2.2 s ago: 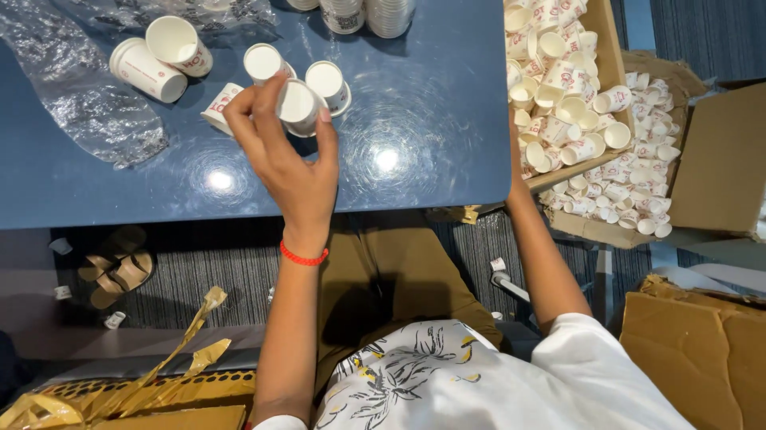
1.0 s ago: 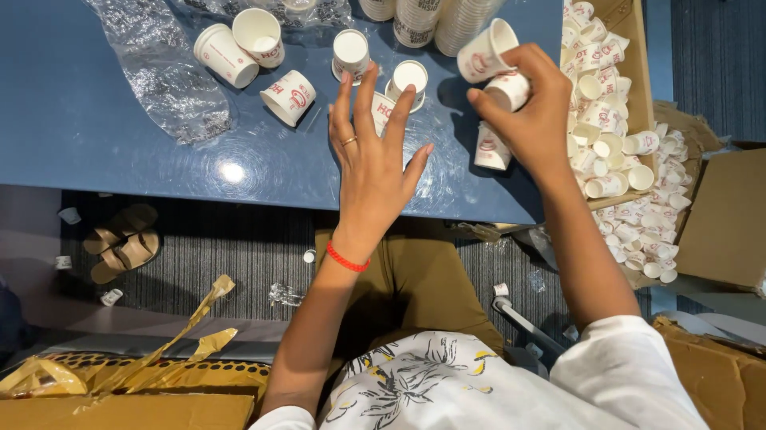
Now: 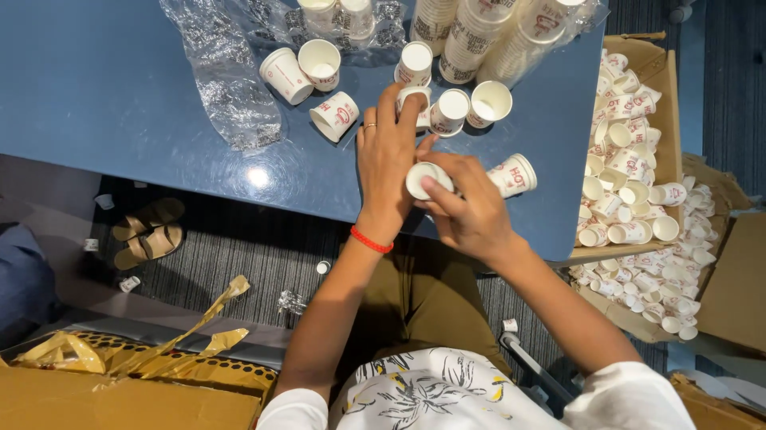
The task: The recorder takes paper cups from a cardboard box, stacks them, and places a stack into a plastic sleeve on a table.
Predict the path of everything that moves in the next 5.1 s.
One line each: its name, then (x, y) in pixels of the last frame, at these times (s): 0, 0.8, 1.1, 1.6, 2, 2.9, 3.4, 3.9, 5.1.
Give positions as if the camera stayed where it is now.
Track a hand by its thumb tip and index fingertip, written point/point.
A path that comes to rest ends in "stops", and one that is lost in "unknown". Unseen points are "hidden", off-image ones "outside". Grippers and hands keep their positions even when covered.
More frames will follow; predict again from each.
white paper cup with red print: (285, 75) (285, 75) (285, 75) (285, 75) (285, 75) (288, 68) (317, 128) (393, 156) hidden
white paper cup with red print: (320, 64) (320, 64) (320, 64) (320, 64) (320, 64) (318, 74) (349, 124) (431, 144) (344, 158)
white paper cup with red print: (335, 116) (335, 116) (343, 124) (420, 165) (416, 164) hidden hidden hidden hidden
white paper cup with red print: (413, 104) (396, 186) (396, 186) hidden hidden hidden hidden hidden hidden
white paper cup with red print: (449, 112) (449, 112) (449, 112) (449, 112) (449, 112) (436, 133) (465, 147) (433, 196) (390, 189)
white paper cup with red print: (488, 104) (488, 104) (488, 104) (488, 104) (488, 104) (480, 117) (487, 181) hidden (438, 158)
white paper cup with red print: (429, 183) (408, 176) (406, 178) hidden hidden hidden hidden hidden hidden
white paper cup with red print: (511, 177) (511, 177) (477, 154) (487, 141) (449, 155) (408, 173) (408, 173) hidden hidden
left hand: (424, 138)/(417, 100) (362, 156)/(362, 133) (365, 136)/(348, 98) (441, 182)/(416, 144) (428, 185)/(409, 131) (324, 100)/(308, 87) (357, 144)/(341, 129) (427, 169)/(413, 151) (362, 177)/(315, 151)
right hand: (421, 199)/(428, 173) (395, 195)/(419, 172) (473, 172)/(463, 151) (478, 160)/(466, 128) (433, 160)/(462, 158) (430, 152)/(439, 114) (452, 153)/(472, 113) (410, 191)/(439, 146) (430, 184)/(431, 146)

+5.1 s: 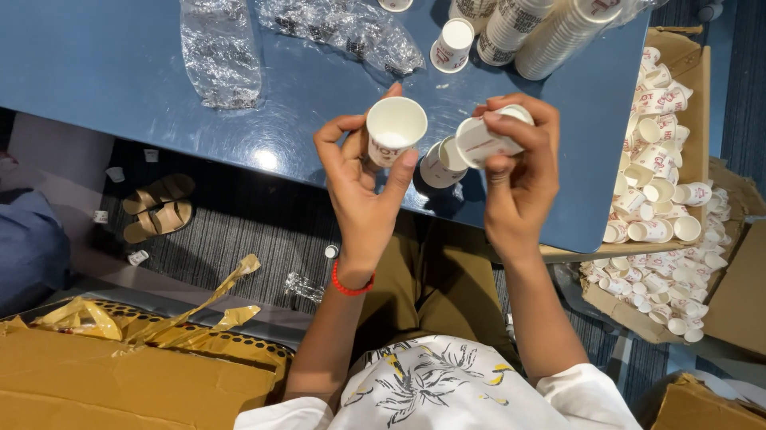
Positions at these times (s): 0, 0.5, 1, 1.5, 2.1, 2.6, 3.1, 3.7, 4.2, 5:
white paper cup with red print: (394, 130) (463, 144) (453, 150) (453, 150) hidden hidden hidden hidden hidden hidden
white paper cup with red print: (452, 44) (452, 44) (453, 42) (471, 112) (453, 140) (457, 139) hidden hidden hidden hidden
white paper cup with red print: (395, 4) (395, 4) (395, 4) outside (377, 46) (432, 272) (343, 201) (382, 220) (389, 210) (464, 143)
white paper cup with red print: hidden outside outside outside outside (475, 216) (453, 129) (446, 137) (446, 137) hidden
white paper cup with red print: hidden hidden hidden hidden hidden hidden (387, 203) (425, 213) (507, 124) hidden
crumpled clear plastic sleeve: (341, 30) (341, 30) (341, 30) (335, 30) (366, 98) (348, 82) stops
left hand: (410, 151)/(363, 122) (470, 164)/(475, 109) (457, 156)/(402, 71) (434, 9)/outside (423, 57)/(394, 19) (439, 293)/(466, 252) (302, 189)/(362, 174) (331, 198)/(404, 197) (327, 179)/(370, 169) (492, 148)/(475, 83)
right hand: (489, 159)/(489, 121) (441, 163)/(496, 97) (462, 88)/(438, 29) (461, 132)/(467, 91) (432, 160)/(440, 111) (470, 256)/(506, 211) (442, 151)/(457, 122) (411, 231)/(436, 211) (487, 148)/(572, 119) (431, 171)/(515, 115)

